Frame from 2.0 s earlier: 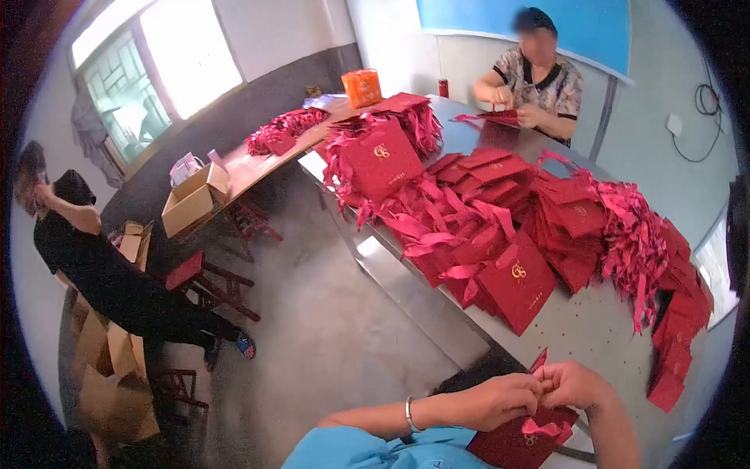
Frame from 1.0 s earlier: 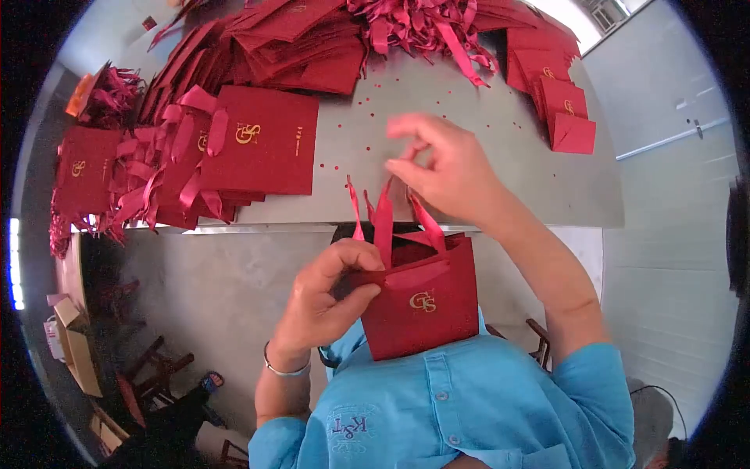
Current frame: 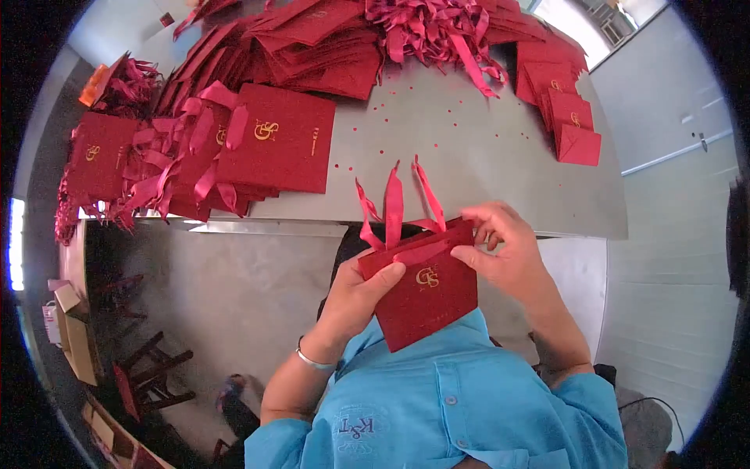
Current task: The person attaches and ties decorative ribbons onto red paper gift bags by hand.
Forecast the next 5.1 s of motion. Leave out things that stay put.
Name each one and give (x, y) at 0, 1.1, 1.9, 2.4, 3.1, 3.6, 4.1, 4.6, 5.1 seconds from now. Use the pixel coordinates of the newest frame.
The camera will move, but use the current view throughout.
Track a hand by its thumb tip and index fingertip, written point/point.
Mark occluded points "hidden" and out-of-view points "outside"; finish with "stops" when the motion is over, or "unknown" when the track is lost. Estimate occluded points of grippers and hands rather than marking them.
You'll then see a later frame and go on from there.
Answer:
red gift bag with ribbon handles: (422, 285) (425, 297) (424, 295) (382, 273) (278, 107) (273, 113) (272, 127) (302, 141) (302, 141)
left hand: (398, 265)/(406, 251) (402, 268)/(410, 258) (402, 278)/(412, 252) (338, 270)/(338, 238) (232, 123)/(210, 114) (202, 104)/(194, 96) (171, 116)/(170, 107) (192, 125)/(166, 111) (418, 180)/(423, 164)
right hand: (458, 249)/(465, 216) (386, 230)/(399, 224) (442, 220)/(446, 224) (475, 167)/(477, 177) (487, 161)/(494, 170) (485, 161)/(492, 171) (485, 163)/(491, 171) (489, 162)/(494, 171) (487, 169)/(495, 175)

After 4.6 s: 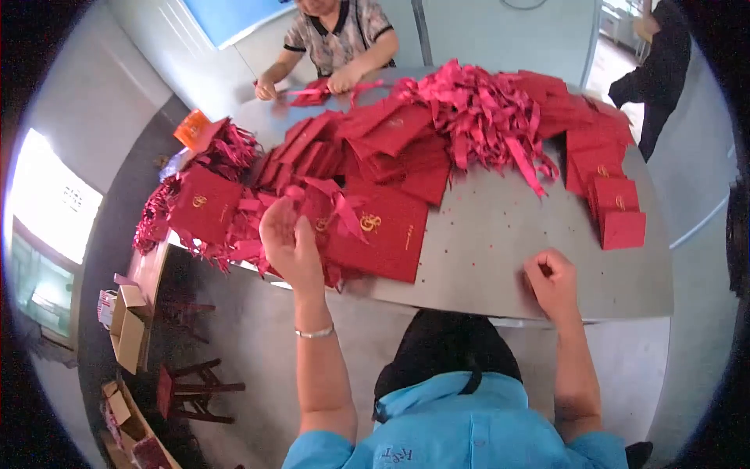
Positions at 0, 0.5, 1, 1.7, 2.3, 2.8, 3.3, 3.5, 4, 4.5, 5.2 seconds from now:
red gift bag with ribbon handles: (377, 229) (377, 229) (377, 229) (377, 229) (377, 229) (394, 249) (399, 236) (394, 240) (198, 184) (204, 209) (217, 195)
left hand: (299, 218)/(278, 202) (469, 278)/(473, 266) (471, 272)/(473, 263) (328, 261)/(294, 249) (370, 264)/(359, 261) (381, 308)/(374, 299) (403, 287)/(393, 286) (406, 268)/(399, 263) (187, 225)/(187, 219) (193, 225)/(192, 233) (479, 262)/(487, 212)
right hand: (531, 262)/(535, 269) (529, 268)/(535, 272) (543, 268)/(543, 267) (529, 265)/(533, 267) (527, 260)/(531, 267) (412, 295)/(422, 228) (420, 282)/(430, 231) (418, 293)/(427, 235) (423, 278)/(436, 230) (423, 280)/(431, 237) (437, 274)/(445, 238)

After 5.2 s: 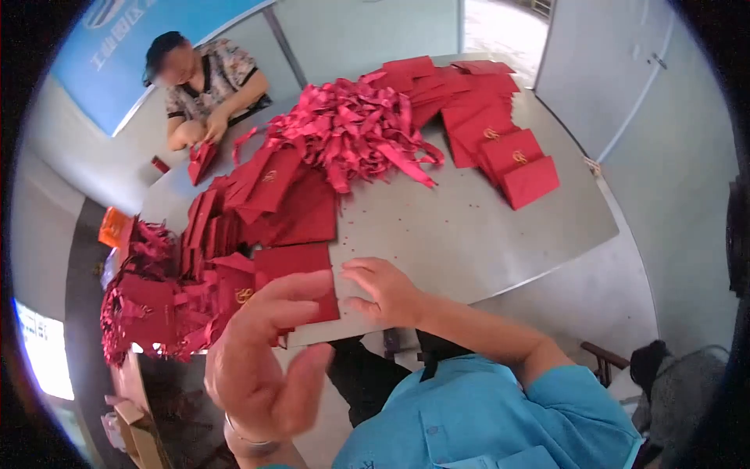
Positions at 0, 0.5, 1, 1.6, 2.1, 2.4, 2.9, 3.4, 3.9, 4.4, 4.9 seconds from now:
folded red gift bag: (521, 170) (521, 170) (526, 170) (492, 191) (464, 209) (467, 216) (468, 227) (475, 232) (480, 255) (478, 227) (478, 237)
left hand: (324, 334)/(304, 299) outside unknown
right hand: (353, 305)/(346, 272) (518, 188)/(511, 158) (525, 200)/(515, 177) (487, 246)/(476, 236) (457, 275)/(446, 264) (463, 282)/(451, 266) (492, 237)/(495, 210) (506, 245)/(513, 234) (500, 259)/(512, 247) (502, 258)/(513, 243) (505, 273)/(512, 212)

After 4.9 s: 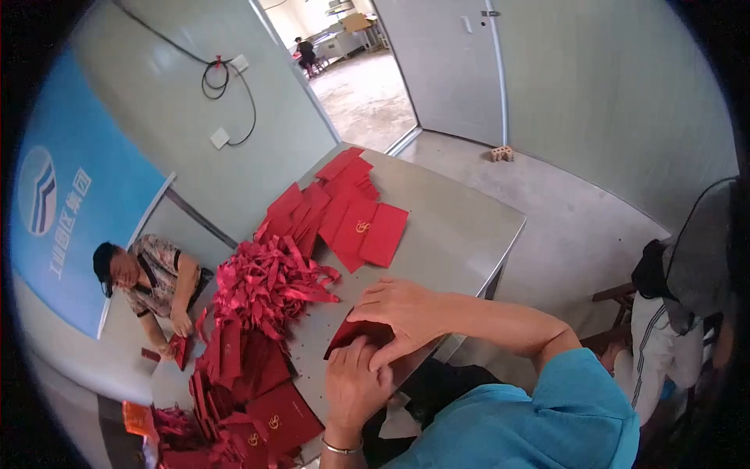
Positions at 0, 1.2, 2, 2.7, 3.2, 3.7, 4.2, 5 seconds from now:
folded red gift bag: (357, 337) (363, 327) (360, 318) (354, 318) (355, 337) (356, 358) (330, 342) (376, 370)
pink satin ribbon: (316, 294) (312, 295) (292, 272) (411, 339) (432, 350) (434, 338) (423, 328) (413, 337)
left hand: (375, 359)/(370, 348) (392, 351)/(391, 349) (387, 348)/(386, 344) (377, 338)/(371, 332) (367, 357)/(359, 347) (353, 374)/(350, 376) (331, 325)/(325, 328) (360, 341)/(365, 342)
right hand: (376, 358)/(355, 315) (334, 307)/(328, 302) (287, 279)/(283, 276) (341, 263)/(328, 260) (384, 295)/(379, 291) (392, 311)/(387, 306) (392, 308)/(388, 303) (366, 311)/(364, 309)

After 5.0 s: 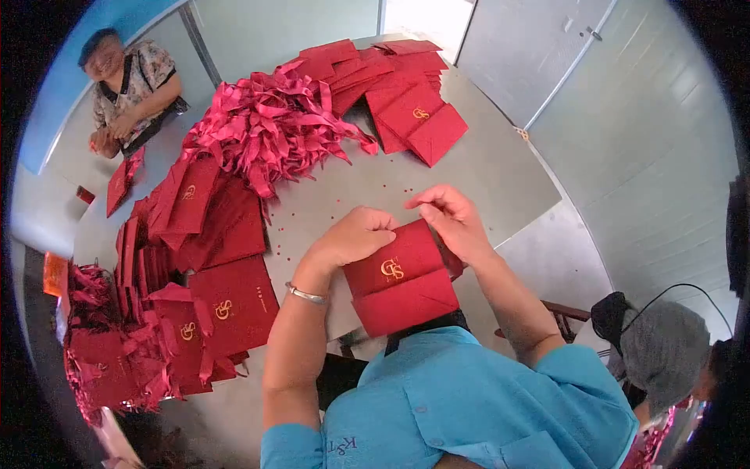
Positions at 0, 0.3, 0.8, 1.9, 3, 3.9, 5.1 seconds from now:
folded red gift bag: (400, 279) (405, 284) (411, 292) (414, 287) (414, 292) (411, 282) (417, 290)
pink satin ribbon: (449, 256) (428, 212) (434, 223) hidden (418, 219) (419, 210) (431, 212)
left hand: (390, 236)/(392, 239) (398, 243)/(406, 242) (408, 259)/(421, 252) (405, 259)/(415, 243) (405, 256)/(413, 242) (409, 249)/(412, 237) (409, 256)/(410, 246)
right hand: (424, 204)/(422, 200) (422, 211)/(418, 212) (434, 224)/(433, 222) (430, 216)/(429, 212) (420, 219)/(418, 215) (422, 212)/(420, 207) (433, 213)/(430, 217)

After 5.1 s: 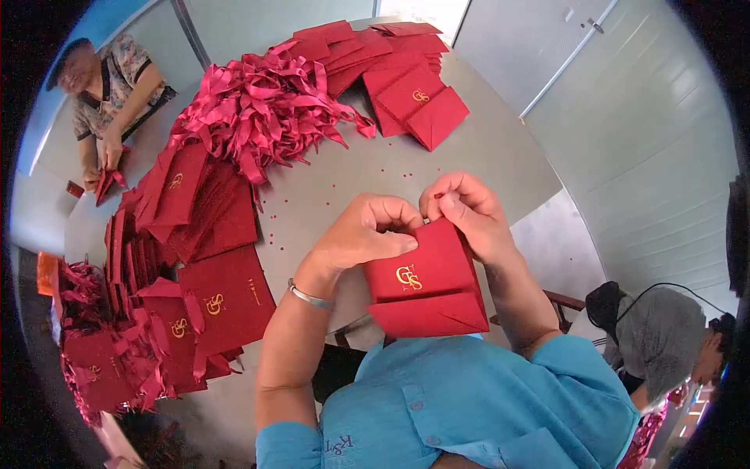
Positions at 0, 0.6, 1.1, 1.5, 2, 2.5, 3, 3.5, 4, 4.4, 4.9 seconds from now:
pink satin ribbon: (438, 197) (432, 211) (432, 212) (431, 222) (429, 222) (431, 213) (440, 229) (439, 242) (436, 243) (434, 241) hidden
left hand: (414, 245)/(415, 233) (418, 245)/(419, 238) (419, 256)/(424, 236) (419, 262)/(426, 248) (418, 263)/(425, 246) (430, 248)/(433, 237) (423, 238)/(422, 233) (416, 252)/(426, 243) (418, 248)/(425, 241) (420, 247)/(425, 239) (415, 244)/(420, 236)
right hand: (440, 198)/(437, 202) (437, 209)/(433, 211) (437, 212)/(433, 209) (438, 220)/(433, 215) (433, 220)/(429, 217) (437, 212)/(434, 210) (449, 228)/(447, 220) (446, 246)/(446, 239) (444, 244)/(444, 241) (442, 242)/(440, 239) (436, 240)/(435, 239)

